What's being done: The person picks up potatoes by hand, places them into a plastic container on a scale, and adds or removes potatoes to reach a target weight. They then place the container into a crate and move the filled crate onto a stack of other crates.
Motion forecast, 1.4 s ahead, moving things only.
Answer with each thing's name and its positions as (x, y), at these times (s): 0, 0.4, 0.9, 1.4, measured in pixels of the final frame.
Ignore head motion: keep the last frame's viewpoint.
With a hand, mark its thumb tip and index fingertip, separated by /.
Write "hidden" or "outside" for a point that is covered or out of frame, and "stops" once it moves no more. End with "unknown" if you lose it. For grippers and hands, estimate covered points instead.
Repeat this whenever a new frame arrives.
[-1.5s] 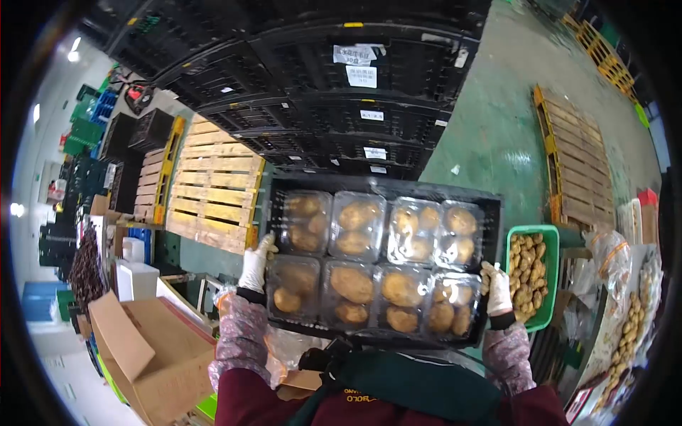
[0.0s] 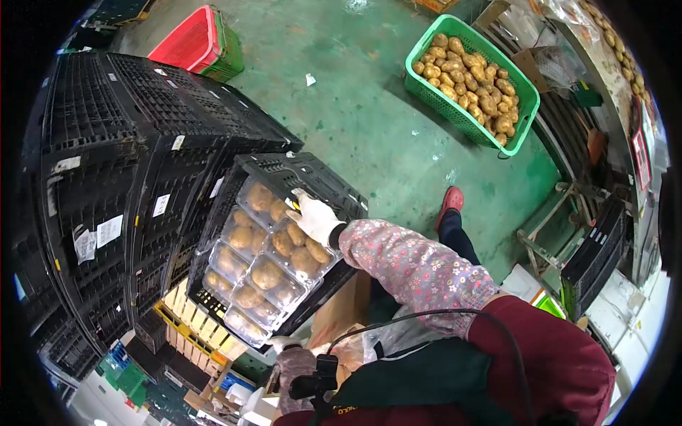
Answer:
left hand: (286, 338)/(276, 340) (293, 335)/(282, 336) (300, 315)/(293, 317) (313, 310)/(304, 314)
right hand: (290, 211)/(297, 192) (286, 220)/(293, 203) (367, 142)/(371, 157) (441, 229)/(443, 238)

